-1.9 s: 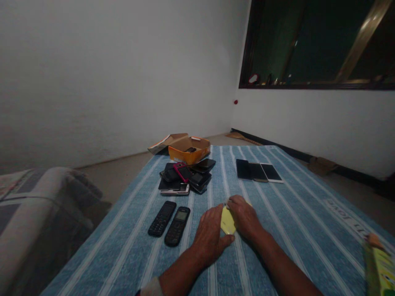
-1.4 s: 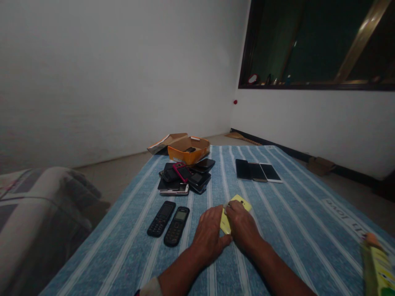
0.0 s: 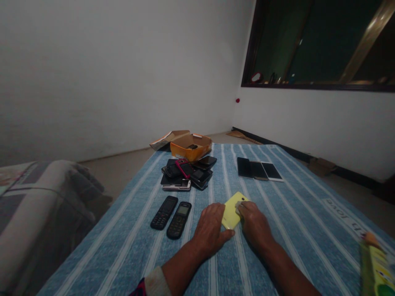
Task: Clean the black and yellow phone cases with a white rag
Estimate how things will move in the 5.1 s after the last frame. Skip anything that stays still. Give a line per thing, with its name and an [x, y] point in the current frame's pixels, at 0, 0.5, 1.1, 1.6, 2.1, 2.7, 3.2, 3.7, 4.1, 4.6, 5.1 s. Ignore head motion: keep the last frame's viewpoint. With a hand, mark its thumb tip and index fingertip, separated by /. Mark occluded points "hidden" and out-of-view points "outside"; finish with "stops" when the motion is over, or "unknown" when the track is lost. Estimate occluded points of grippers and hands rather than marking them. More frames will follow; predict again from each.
small white rag: [238, 207] [228, 215] [230, 218] [227, 215] [229, 215] [229, 217] [234, 213] [238, 209] [235, 210] [232, 211] [230, 212]
left hand: [230, 232]/[229, 213] [230, 227]/[231, 214] [225, 223]/[230, 215] [222, 216]/[226, 220] [227, 218]/[230, 224] [225, 217]/[230, 223] [232, 227]/[228, 208] [230, 232]/[229, 211] [228, 234]/[224, 204] [226, 234]/[223, 203] [224, 234]/[223, 206]
right hand: [244, 214]/[234, 211] [237, 222]/[222, 215] [235, 221]/[222, 214] [232, 220]/[220, 212] [235, 218]/[226, 214] [235, 218]/[224, 210] [237, 215]/[232, 218] [242, 213]/[234, 214] [231, 205]/[226, 209] [238, 199]/[233, 202] [237, 219]/[228, 217]

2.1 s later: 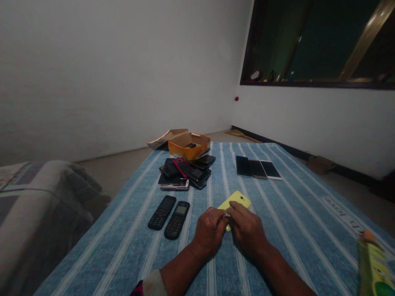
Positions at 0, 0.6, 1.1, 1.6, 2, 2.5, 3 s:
yellow phone: [234, 206] [234, 206] [234, 207] [232, 210] [230, 214] [231, 211] [232, 209]
small white rag: [227, 215] [227, 217] [232, 212] [236, 208] [234, 209] [231, 210] [228, 211]
left hand: [225, 217]/[228, 223] [224, 217]/[228, 223] [231, 226]/[227, 207] [228, 231]/[227, 210] [227, 233]/[223, 203] [224, 233]/[221, 203] [223, 233]/[221, 205]
right hand: [233, 217]/[225, 214] [234, 218]/[223, 209] [235, 215]/[231, 217] [240, 212]/[232, 213] [229, 205]/[225, 208] [237, 198]/[232, 201] [235, 218]/[226, 216]

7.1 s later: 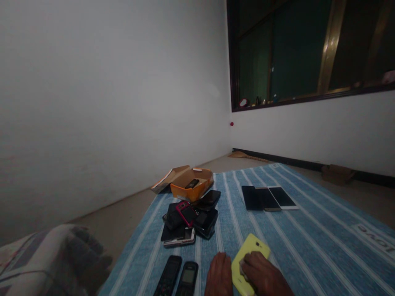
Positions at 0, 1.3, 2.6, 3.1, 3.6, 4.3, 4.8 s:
small white rag: [243, 266] [241, 247] [262, 230] [269, 239] [273, 246] [256, 243] [239, 257]
left hand: [227, 275]/[229, 260] [239, 291]/[232, 261] [236, 288]/[241, 263] [239, 287]/[241, 261] [239, 287]/[237, 262] [238, 288]/[233, 259] [235, 287]/[229, 259]
right hand: [244, 275]/[241, 271] [251, 253]/[240, 250] [269, 237]/[256, 233] [272, 243]/[262, 245] [278, 250]/[270, 256] [262, 250]/[253, 249] [244, 268]/[234, 264]

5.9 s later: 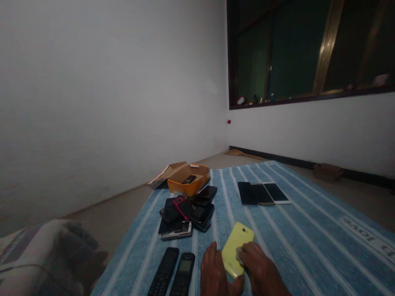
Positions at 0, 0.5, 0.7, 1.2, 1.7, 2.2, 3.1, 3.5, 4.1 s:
yellow phone: [238, 249] [237, 248] [236, 247] [238, 249] [241, 253] [243, 254] [245, 253] [245, 254] [241, 250]
small white rag: [239, 253] [238, 257] [233, 264] [238, 255] [240, 258] [243, 245] [239, 226] [243, 236] [231, 227]
left hand: [230, 272]/[221, 253] [230, 271]/[220, 252] [228, 272]/[221, 254] [236, 275]/[225, 258] [237, 285]/[234, 271] [240, 280]/[238, 270] [239, 280]/[238, 267] stops
right hand: [246, 262]/[235, 260] [243, 264]/[235, 265] [237, 270]/[233, 278] [245, 262]/[236, 268] [244, 263]/[240, 270] [247, 250]/[240, 254] [245, 229]/[238, 231] [247, 238]/[240, 241] [238, 229]/[227, 226]

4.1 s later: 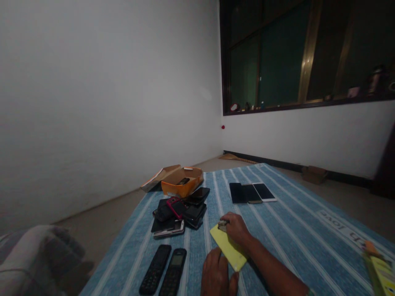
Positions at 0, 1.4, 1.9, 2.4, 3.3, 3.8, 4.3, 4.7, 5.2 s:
small white rag: [222, 225] [219, 219] hidden hidden [246, 244] [224, 239] [224, 242] [224, 245] [224, 250]
left hand: [227, 274]/[229, 260] [240, 281]/[219, 228] [240, 282]/[218, 228] [239, 280]/[216, 230] [239, 276]/[215, 234] [231, 268]/[216, 236] [230, 269]/[216, 234] [227, 265]/[216, 235] [225, 262]/[217, 240]
right hand: [228, 226]/[219, 225] [217, 215]/[219, 211] unknown

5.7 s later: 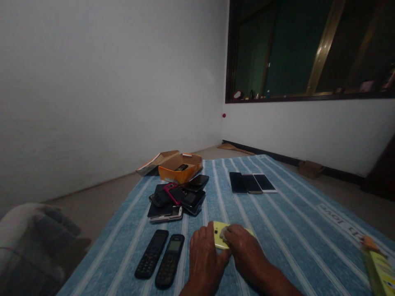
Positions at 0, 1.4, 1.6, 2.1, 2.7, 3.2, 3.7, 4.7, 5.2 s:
small white rag: [224, 234] [224, 234] [215, 241] [226, 237] [238, 233] [229, 239] [231, 235] [222, 228] [220, 235]
left hand: [221, 248]/[214, 225] [218, 255]/[219, 226] [218, 257]/[220, 227] [215, 254]/[218, 223] [220, 260]/[221, 228] [218, 254]/[218, 224] stops
right hand: [232, 242]/[223, 242] [232, 244]/[222, 242] [221, 250]/[215, 252] [211, 243]/[206, 241] [243, 240]/[234, 237] [239, 247]/[226, 241] [242, 247]/[228, 237] [226, 233]/[219, 228] [232, 244]/[220, 233]

